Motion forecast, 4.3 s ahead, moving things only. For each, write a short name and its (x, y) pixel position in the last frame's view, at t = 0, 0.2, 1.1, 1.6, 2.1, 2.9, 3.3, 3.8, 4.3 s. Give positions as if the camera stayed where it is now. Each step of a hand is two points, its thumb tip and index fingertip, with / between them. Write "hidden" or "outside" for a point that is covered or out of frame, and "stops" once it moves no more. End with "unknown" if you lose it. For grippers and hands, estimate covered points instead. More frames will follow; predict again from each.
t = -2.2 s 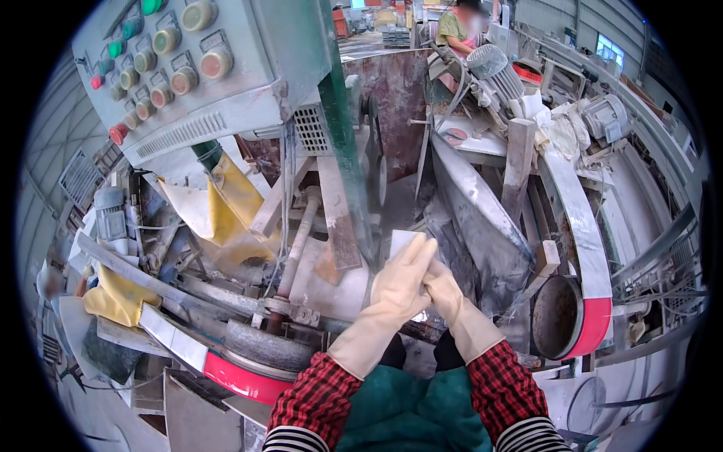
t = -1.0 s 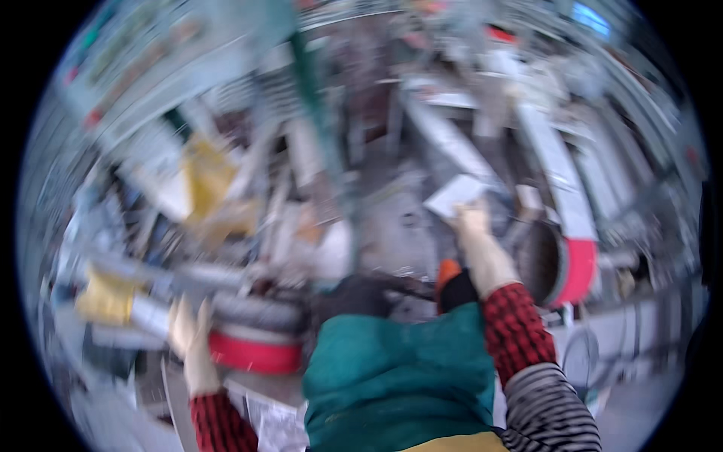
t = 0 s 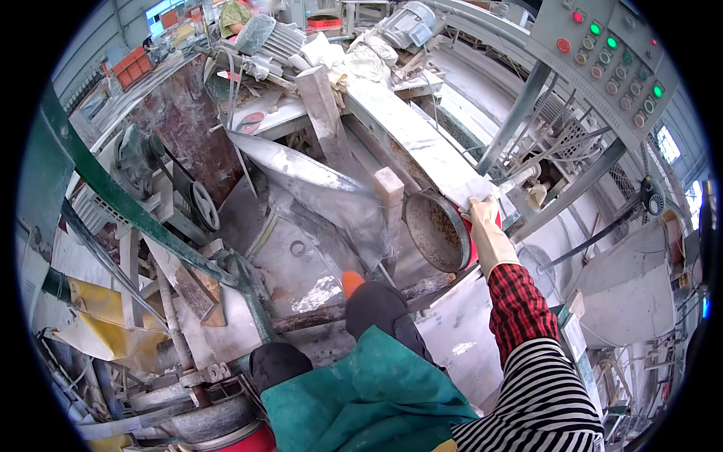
white rectangular tile: hidden hidden outside (167, 416) (270, 233) (367, 200) (481, 211) (478, 205) (475, 202)
left hand: (179, 446)/(172, 447) (180, 447)/(173, 449) (190, 442)/(178, 442) (183, 411)/(163, 394) (282, 275)/(264, 237) outside (178, 448)/(164, 449) (181, 448)/(167, 451) (183, 446)/(167, 447)
right hand: (471, 198)/(482, 195) (469, 200)/(478, 199) (292, 270)/(286, 256) (273, 279)/(268, 268) (273, 256)/(273, 234) (352, 212)/(364, 187) (472, 214)/(485, 205) (465, 210)/(474, 205) (467, 206)/(481, 199)

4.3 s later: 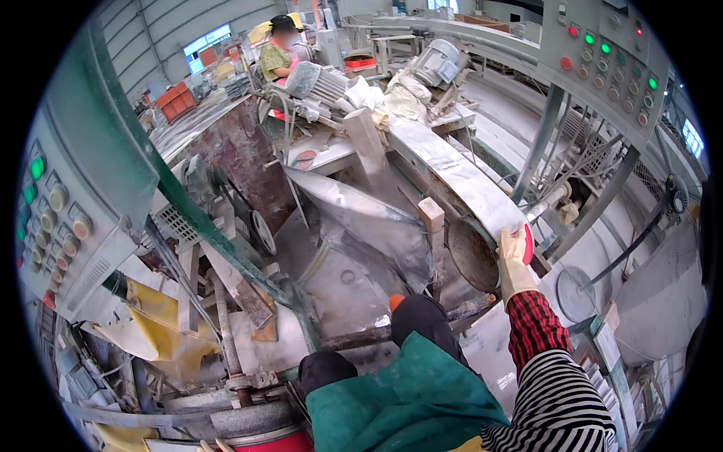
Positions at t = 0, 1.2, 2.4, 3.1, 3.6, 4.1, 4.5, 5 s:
white rectangular tile: (505, 221) (427, 222) stops
left hand: (216, 440)/(198, 439) (204, 440)/(200, 438) (218, 440)/(207, 438) (223, 440)/(213, 437) (227, 439)/(216, 437) (230, 438)/(219, 436) (234, 437)/(222, 435) (238, 435)/(225, 433)
right hand: (501, 228)/(514, 220) (369, 286)/(366, 279) (367, 289)/(362, 280) (364, 289)/(359, 281) (363, 289)/(358, 281) stops

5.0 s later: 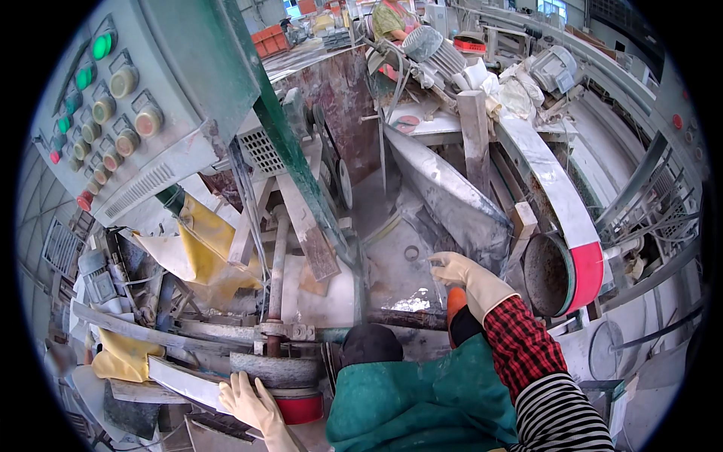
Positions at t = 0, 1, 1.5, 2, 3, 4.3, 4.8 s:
white rectangular tile: (215, 397) (215, 397) (235, 404) (180, 433) (492, 229) (585, 239) (585, 239)
white rectangular tile: hidden hidden (206, 398) (206, 398) (206, 398) (284, 321) (462, 227)
left hand: (255, 382)/(242, 377) (273, 385)/(254, 377) (284, 388)/(262, 378) (285, 398)/(249, 386) (235, 378)/(214, 379) (296, 336)/(270, 298) (235, 347)/(219, 330)
right hand: (431, 271)/(427, 259) (430, 271)/(427, 260) (433, 270)/(429, 259) (311, 344)/(300, 330) (491, 232)/(495, 223) (321, 289)/(320, 280) (460, 234)/(481, 219)

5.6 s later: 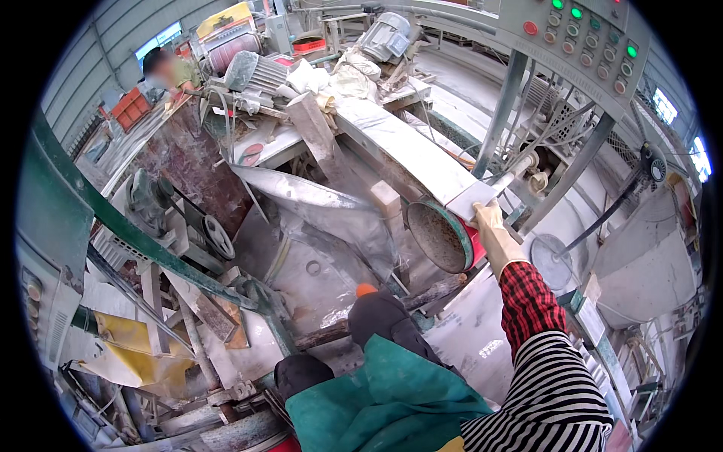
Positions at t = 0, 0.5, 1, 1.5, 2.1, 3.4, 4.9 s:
white rectangular tile: (470, 200) (468, 198) (435, 190) stops
left hand: outside outside outside outside outside outside (236, 450)/(219, 449)
right hand: (475, 202)/(485, 196) (454, 200)/(459, 193) (328, 275)/(317, 265) (324, 293)/(319, 283) (318, 294)/(313, 284) unknown

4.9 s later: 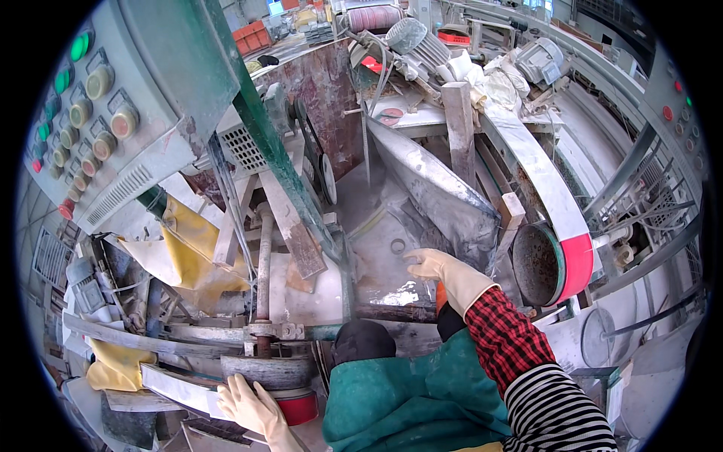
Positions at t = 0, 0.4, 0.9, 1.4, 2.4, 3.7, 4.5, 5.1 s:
white rectangular tile: (211, 403) (211, 403) (211, 403) (233, 401) (273, 335) (574, 232) (566, 223) (566, 223)
left hand: (254, 387)/(236, 380) (261, 388)/(241, 380) (270, 388)/(248, 379) (280, 403)/(247, 388) (243, 389)/(214, 379) (233, 394)/(220, 387) (243, 398)/(229, 388) (254, 399)/(241, 391)
right hand: (408, 271)/(405, 257) (408, 270)/(403, 256) (405, 268)/(399, 254) (410, 268)/(404, 254) (299, 327)/(293, 314) (563, 252)/(569, 246) (336, 261)/(338, 260) (295, 267)/(297, 272)

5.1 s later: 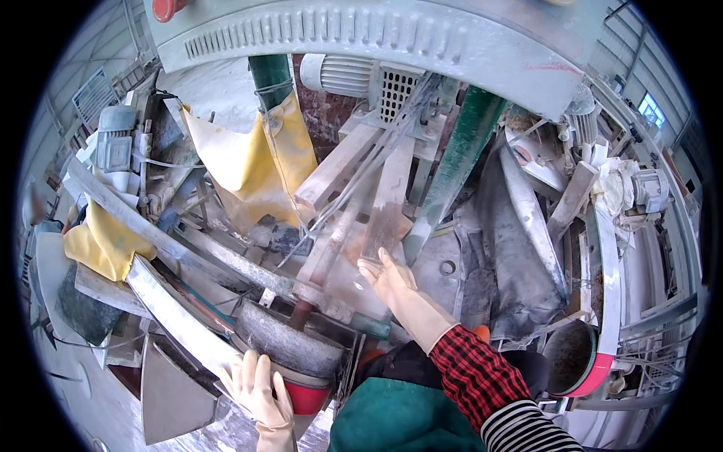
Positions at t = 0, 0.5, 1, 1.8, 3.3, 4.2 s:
white rectangular tile: (228, 364) (228, 364) (239, 375) (231, 366) (586, 296) (604, 354)
dusty wooden plank: (389, 203) (393, 181) (410, 151) (410, 151) hidden hidden
left hand: (278, 376)/(265, 361) (287, 380)/(275, 367) (297, 385)/(284, 373) (278, 362)/(242, 345) (376, 300)/(388, 260) (226, 341)/(216, 332)
right hand: (383, 248)/(376, 252) (392, 199)/(385, 203) (409, 237)/(411, 225) (486, 279)/(480, 264) (564, 291)/(573, 286) (594, 346)/(597, 348)

